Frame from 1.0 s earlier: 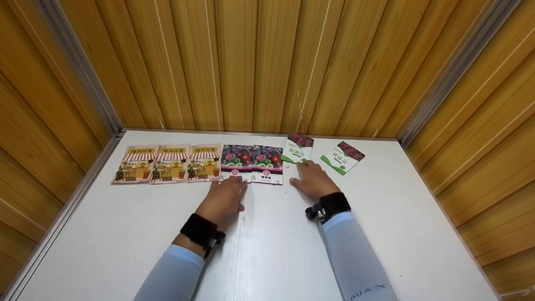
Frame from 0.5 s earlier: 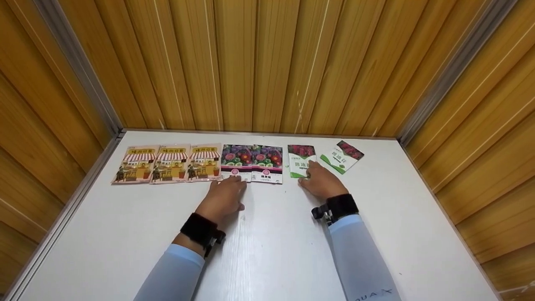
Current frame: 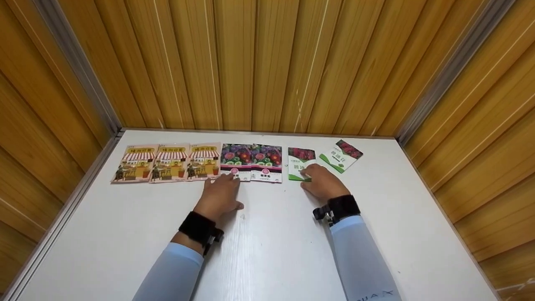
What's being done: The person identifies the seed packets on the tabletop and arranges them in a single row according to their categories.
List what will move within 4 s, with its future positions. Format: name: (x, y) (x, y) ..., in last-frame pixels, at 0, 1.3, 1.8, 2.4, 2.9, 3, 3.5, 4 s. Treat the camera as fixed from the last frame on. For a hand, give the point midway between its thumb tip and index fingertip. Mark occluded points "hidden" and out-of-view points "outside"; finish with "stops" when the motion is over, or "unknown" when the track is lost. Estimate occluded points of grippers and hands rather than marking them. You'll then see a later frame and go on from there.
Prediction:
green and white flower seed packet: (341, 156) (341, 156) (341, 155) (339, 159) (339, 164) (339, 164) (334, 166) (326, 168)
right hand: (306, 180) (303, 181) (329, 172) (335, 175) (338, 178) (337, 177) (332, 179) (326, 180)

